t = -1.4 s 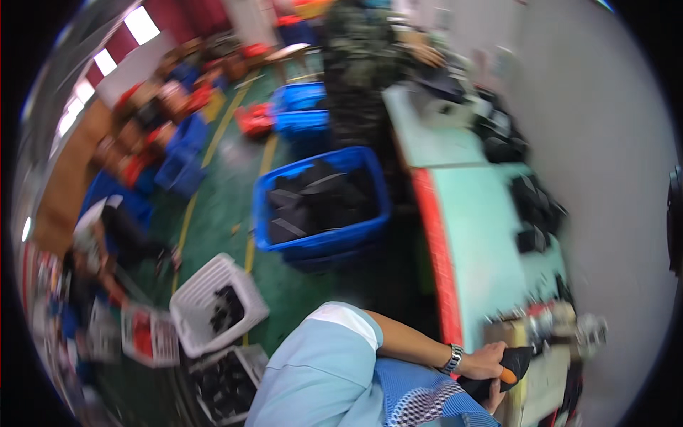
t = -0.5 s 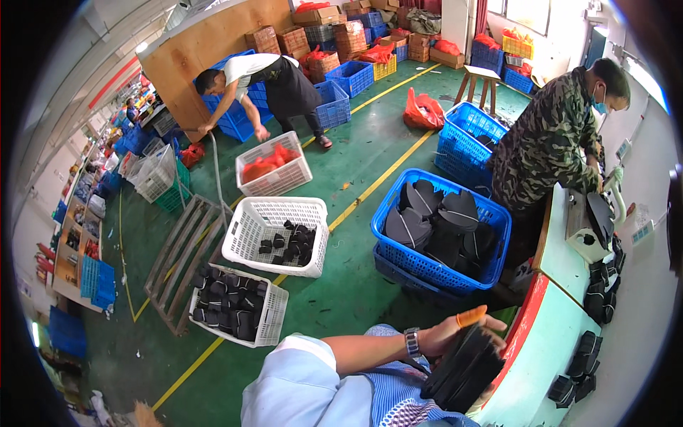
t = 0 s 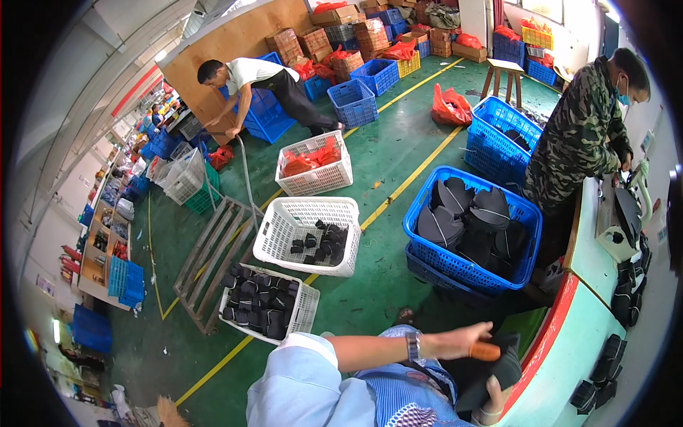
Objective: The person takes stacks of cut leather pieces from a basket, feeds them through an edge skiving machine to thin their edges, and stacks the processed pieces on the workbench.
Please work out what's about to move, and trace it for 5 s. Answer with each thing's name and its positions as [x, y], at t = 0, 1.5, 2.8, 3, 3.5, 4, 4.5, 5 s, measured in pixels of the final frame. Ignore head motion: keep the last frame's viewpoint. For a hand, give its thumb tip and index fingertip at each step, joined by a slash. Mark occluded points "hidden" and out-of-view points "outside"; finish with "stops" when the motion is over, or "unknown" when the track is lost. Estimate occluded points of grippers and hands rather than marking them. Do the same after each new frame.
stack of black leather pieces: [486, 374] [435, 299] [448, 235] [469, 237] [469, 241] [457, 220] [476, 249] [483, 214]
left hand: [492, 353]/[490, 325] [357, 275]/[370, 278] [437, 269]/[438, 261] [453, 273]/[452, 271] [458, 274]/[456, 275] [450, 249]/[444, 254] [468, 207]/[456, 221] [478, 199]/[468, 240]
right hand: [485, 381]/[492, 357] [424, 305]/[444, 280] [438, 244]/[448, 239] [458, 240]/[461, 239] [456, 254]/[474, 249] [441, 234]/[474, 219] [478, 256]/[483, 244] [456, 223]/[490, 212]

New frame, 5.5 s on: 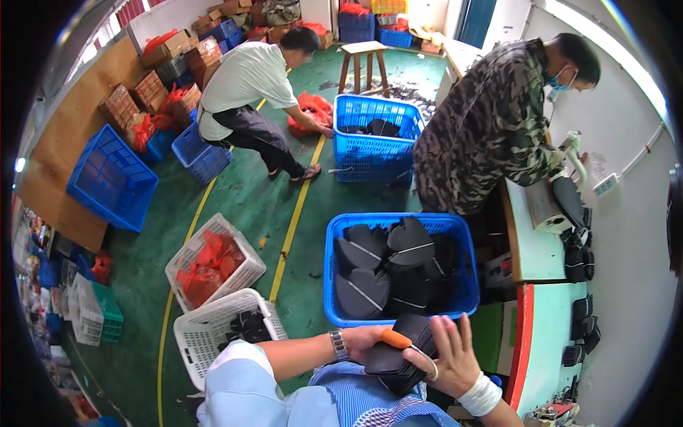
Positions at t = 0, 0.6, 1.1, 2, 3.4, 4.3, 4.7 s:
stack of black leather pieces: [401, 353] [425, 327] [457, 328] [545, 275] [447, 330] [405, 328] [390, 308]
left hand: [400, 337]/[417, 339] [389, 292]/[400, 290] [403, 281]/[419, 284] [437, 300]/[433, 310] [435, 319]/[451, 309] [424, 350]/[425, 328] [381, 286]/[378, 283]
right hand: [422, 363]/[400, 348] [417, 336]/[428, 309] [432, 334]/[455, 307] [551, 277]/[546, 272] [454, 321]/[452, 313] [404, 360]/[373, 310] [372, 302]/[384, 267]

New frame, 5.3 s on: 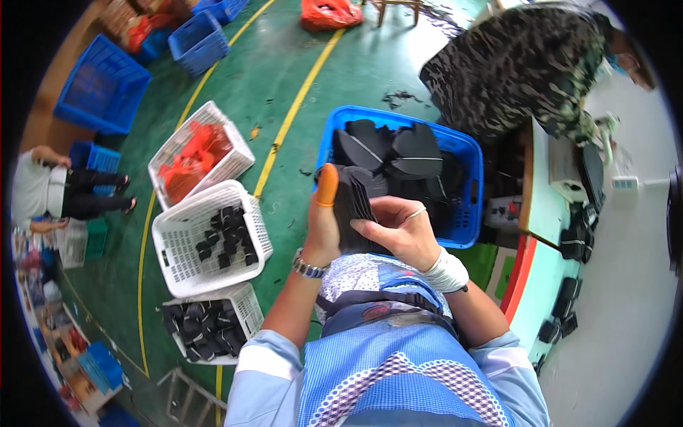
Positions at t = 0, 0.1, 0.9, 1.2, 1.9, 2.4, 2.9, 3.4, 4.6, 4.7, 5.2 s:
stack of black leather pieces: [355, 211] [365, 209] [368, 248] [371, 240] [415, 265] [423, 279] [435, 303] [470, 333] [484, 340] [485, 342] [497, 408]
left hand: [310, 169]/[351, 184] [323, 167]/[369, 184] [368, 237]/[368, 224] [354, 237]/[361, 220] [405, 252]/[409, 234] [432, 280]/[430, 250] [450, 284]/[452, 272] [474, 339]/[480, 313] [489, 356]/[508, 335] [487, 360]/[507, 339] [501, 412]/[506, 408]
right hand: [357, 222]/[355, 215] [369, 222]/[368, 225] [400, 244]/[390, 209] [365, 258]/[373, 241] [404, 290]/[421, 270] [409, 298]/[417, 283] [444, 307]/[435, 303] [464, 342]/[494, 320] [484, 352]/[474, 328] [483, 351]/[473, 329] [485, 417]/[492, 399]

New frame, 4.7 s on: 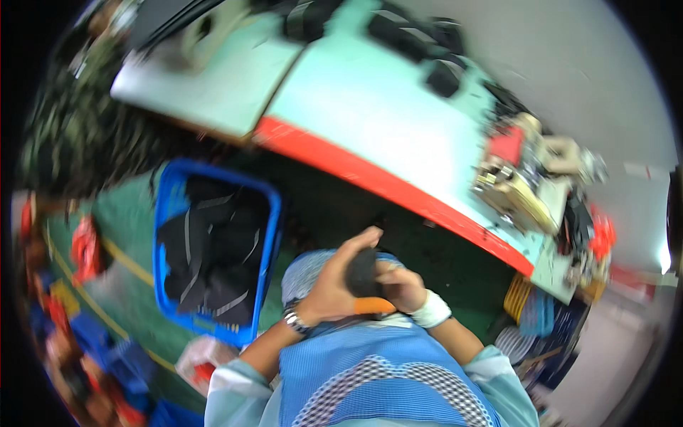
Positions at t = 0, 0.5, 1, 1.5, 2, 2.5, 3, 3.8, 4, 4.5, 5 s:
stack of black leather pieces: [366, 274] [502, 242] [506, 198] [509, 201] [508, 202] [511, 201] [507, 200] [504, 216] [508, 215] [510, 204] [503, 198]
left hand: [386, 295]/[376, 242] [513, 241]/[517, 217] [512, 183]/[503, 183] [506, 182]/[495, 187] [503, 180]/[493, 183] [506, 179]/[498, 186] [502, 179]/[490, 184] [511, 189]/[501, 191] [514, 192]/[506, 193] [512, 190]/[505, 185] [505, 178]/[495, 182]
right hand: [383, 273]/[352, 263] [503, 264]/[484, 239] [514, 216]/[505, 206] [518, 218]/[511, 210] [519, 217]/[512, 209] [520, 217]/[513, 208] [520, 216]/[513, 207] [546, 228]/[563, 220] [536, 219]/[552, 214] [518, 225]/[510, 212] [510, 217]/[501, 208]

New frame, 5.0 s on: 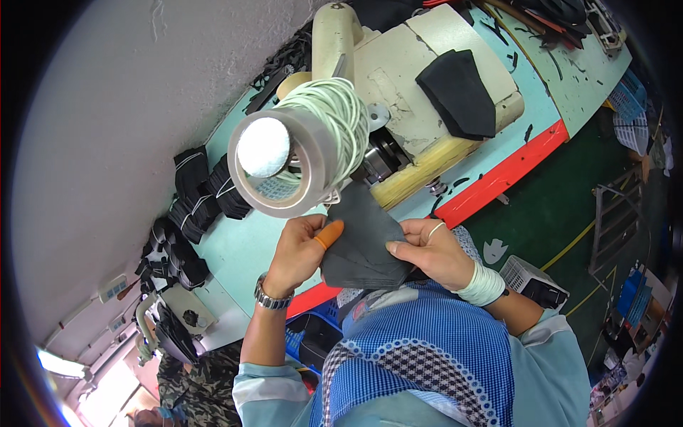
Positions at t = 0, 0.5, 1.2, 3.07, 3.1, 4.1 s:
stack of black leather pieces: [363, 241] [380, 220] [385, 214] hidden hidden [396, 291]
left hand: [341, 223]/[339, 241] [347, 215]/[349, 216] [349, 210]/[347, 217] [455, 223]/[451, 179] [457, 209]/[455, 164] [381, 288]/[414, 246]
right hand: [392, 248]/[380, 241] [403, 232]/[393, 220] [405, 230]/[397, 216] [477, 133]/[466, 95] [477, 132]/[466, 95] [426, 296]/[397, 274]

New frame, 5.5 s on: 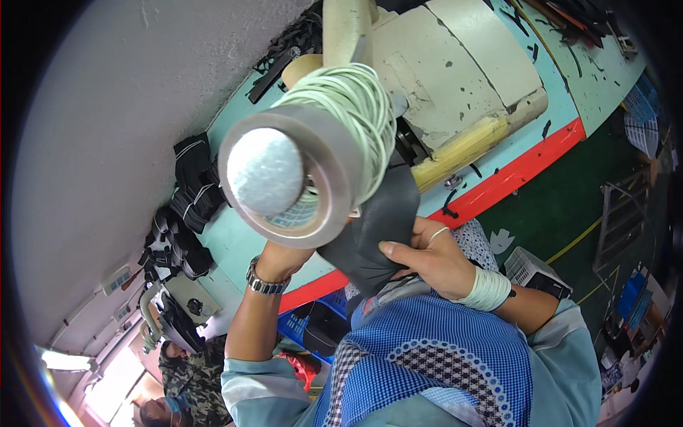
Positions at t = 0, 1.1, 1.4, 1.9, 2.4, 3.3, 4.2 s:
stack of black leather pieces: [376, 226] [403, 207] [378, 226] [410, 211] [378, 230] [419, 191] [435, 188]
left hand: [343, 213]/[343, 205] [344, 210]/[344, 193] [351, 212]/[342, 199] [343, 209]/[344, 186] [341, 201]/[343, 196] [351, 205]/[363, 204] [353, 199]/[366, 205]
right hand: [385, 245]/[377, 232] [402, 229]/[396, 212] [382, 248]/[377, 235] [408, 225]/[403, 209] [391, 253]/[382, 235] [435, 202]/[430, 180] [446, 202]/[442, 179]

